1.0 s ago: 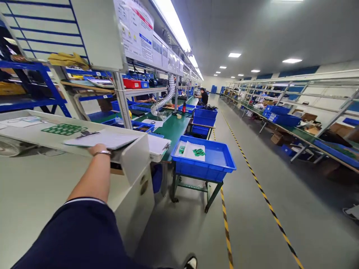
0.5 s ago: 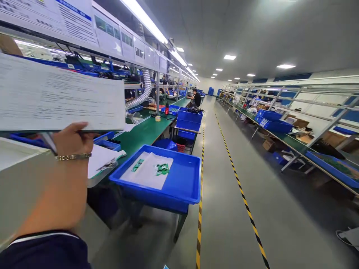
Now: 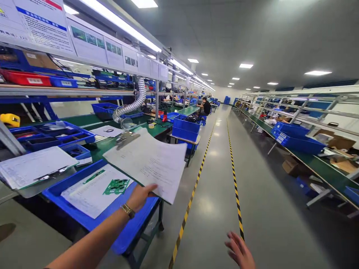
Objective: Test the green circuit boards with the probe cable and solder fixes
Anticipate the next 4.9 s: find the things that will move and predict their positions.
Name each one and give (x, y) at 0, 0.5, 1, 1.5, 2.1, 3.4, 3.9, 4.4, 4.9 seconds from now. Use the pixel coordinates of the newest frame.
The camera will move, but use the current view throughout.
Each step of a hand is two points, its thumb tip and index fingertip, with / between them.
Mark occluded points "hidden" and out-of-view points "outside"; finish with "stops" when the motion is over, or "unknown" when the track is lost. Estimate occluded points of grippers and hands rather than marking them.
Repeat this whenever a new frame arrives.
green clipboard with metal clip: (148, 163) (195, 167) (186, 157) (166, 155) (147, 152) (135, 158) (138, 156) (137, 146) (138, 145)
stack of printed white sheets: (150, 161) (197, 167) (188, 157) (167, 154) (147, 151) (135, 157) (138, 157) (137, 147) (138, 146)
left hand: (158, 184)/(156, 179) (202, 165)/(203, 164) (170, 145)/(172, 147) (156, 145)/(157, 147) (131, 143)/(133, 145) unknown
right hand: (229, 231)/(229, 227) (214, 162)/(211, 166) (205, 140)/(203, 144) (178, 130)/(174, 137) (154, 128)/(153, 133) unknown

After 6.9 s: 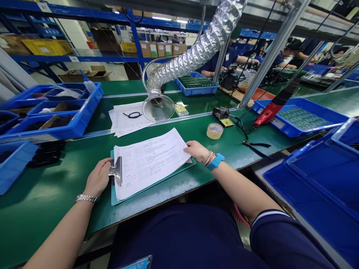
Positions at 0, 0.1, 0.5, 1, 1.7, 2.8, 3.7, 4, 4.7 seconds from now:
green clipboard with metal clip: (151, 166) (151, 166) (154, 164) (128, 153) (133, 146) (134, 159) (148, 166) stops
stack of printed white sheets: (153, 160) (152, 161) (156, 160) (179, 149) (172, 160) (190, 148) (168, 145) (170, 152) (166, 157)
left hand: (108, 163)/(113, 161) (109, 163)/(113, 161) (109, 162)/(111, 159) (102, 149)/(86, 141) (129, 173)/(128, 165) (100, 164)/(102, 166) (103, 176)/(93, 176) stops
right hand: (184, 152)/(183, 151) (183, 151)/(183, 149) (180, 144)/(180, 144) (201, 145)/(201, 141) (195, 160)/(192, 151) (196, 148)/(196, 143) (165, 141)/(163, 136) (172, 150)/(171, 147) (172, 153)/(171, 150)

